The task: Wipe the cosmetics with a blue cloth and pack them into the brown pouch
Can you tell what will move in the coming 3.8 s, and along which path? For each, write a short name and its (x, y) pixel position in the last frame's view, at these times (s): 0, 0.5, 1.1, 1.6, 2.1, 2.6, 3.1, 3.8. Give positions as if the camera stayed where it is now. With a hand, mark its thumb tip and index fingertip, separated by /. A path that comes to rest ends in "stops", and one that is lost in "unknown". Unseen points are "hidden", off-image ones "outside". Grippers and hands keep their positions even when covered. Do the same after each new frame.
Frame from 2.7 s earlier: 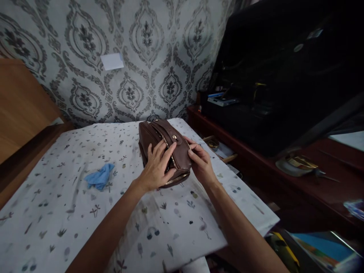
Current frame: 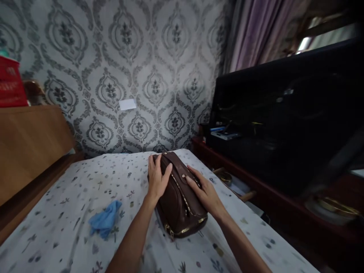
brown leather pouch: (177, 193) (180, 196) (174, 192) (180, 190) (169, 188) (170, 188) stops
left hand: (169, 165)/(161, 155) (169, 165)/(162, 155) (165, 151)/(162, 153) unknown
right hand: (186, 176)/(184, 166) (187, 178)/(184, 167) (176, 189)/(184, 171) (170, 196)/(183, 172) (171, 196)/(184, 172) (171, 194)/(183, 172) stops

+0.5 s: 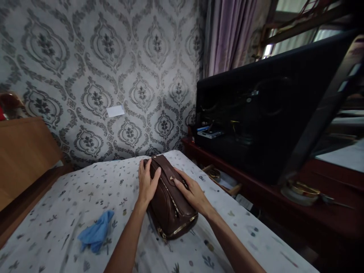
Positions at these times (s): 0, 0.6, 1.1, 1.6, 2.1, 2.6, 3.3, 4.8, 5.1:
brown leather pouch: (169, 197) (164, 194) (168, 192) (160, 190) (162, 191) stops
left hand: (158, 168)/(151, 159) (154, 155)/(151, 157) unknown
right hand: (174, 179)/(172, 168) (164, 191)/(172, 172) (159, 199)/(171, 174) (160, 199)/(172, 174) (160, 197)/(170, 174) (161, 197)/(170, 174) (159, 199)/(169, 175) (161, 194)/(169, 174) (161, 195)/(169, 175)

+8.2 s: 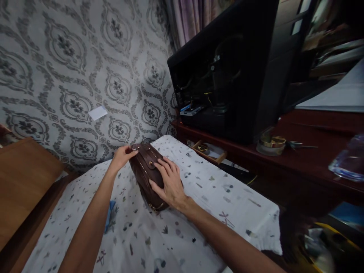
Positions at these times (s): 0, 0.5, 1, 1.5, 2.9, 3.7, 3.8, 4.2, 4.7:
left hand: (138, 151)/(134, 151) (136, 155)/(132, 158) (140, 169)/(134, 161) (139, 164)/(134, 153) (146, 151)/(147, 149) (140, 160)/(139, 163) (141, 159)/(139, 163) (144, 171)/(139, 164) (155, 154)/(155, 148)
right hand: (152, 179)/(152, 164) (153, 178)/(150, 169) (153, 178)/(151, 168) (152, 178)/(151, 168) (153, 178)/(153, 165) (153, 178)/(152, 166) (152, 178)/(152, 165) (153, 177)/(152, 166) (161, 180)/(160, 169)

